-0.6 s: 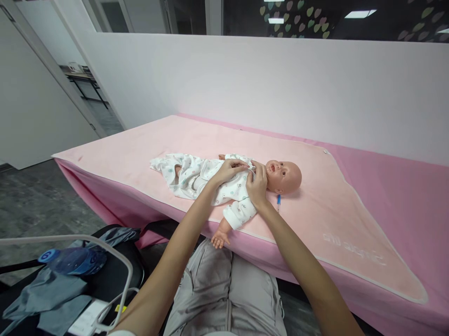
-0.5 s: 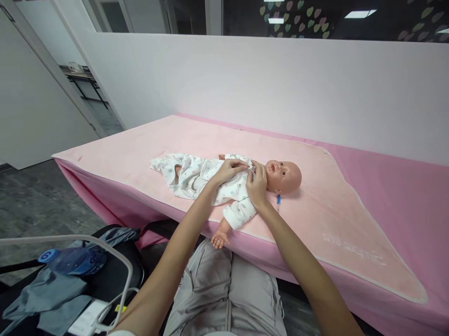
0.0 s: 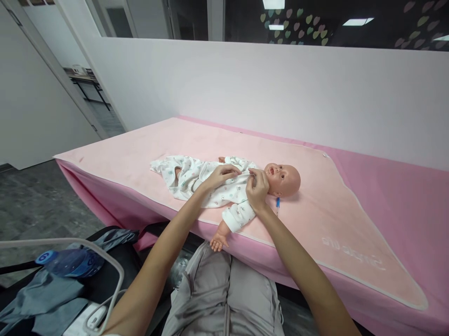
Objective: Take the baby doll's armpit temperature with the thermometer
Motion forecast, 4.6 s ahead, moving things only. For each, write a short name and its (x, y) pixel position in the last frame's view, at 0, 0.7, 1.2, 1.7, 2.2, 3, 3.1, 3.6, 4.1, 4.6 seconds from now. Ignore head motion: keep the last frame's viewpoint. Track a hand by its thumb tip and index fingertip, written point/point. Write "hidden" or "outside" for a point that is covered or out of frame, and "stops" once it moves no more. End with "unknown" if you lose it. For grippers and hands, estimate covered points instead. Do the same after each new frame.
left hand: (238, 174)/(242, 175) (230, 175)/(231, 175) (234, 180)/(237, 176) (232, 179)/(235, 178) (232, 173)/(235, 176) (235, 180)/(237, 177) (236, 179)/(237, 177) (232, 181)/(230, 177) (215, 180)/(216, 180) (219, 183)/(218, 179)
right hand: (254, 176)/(248, 171) (242, 178)/(237, 174) (243, 177)/(238, 175) (243, 177)/(238, 175) (241, 178)/(237, 177) (242, 179)/(238, 177) stops

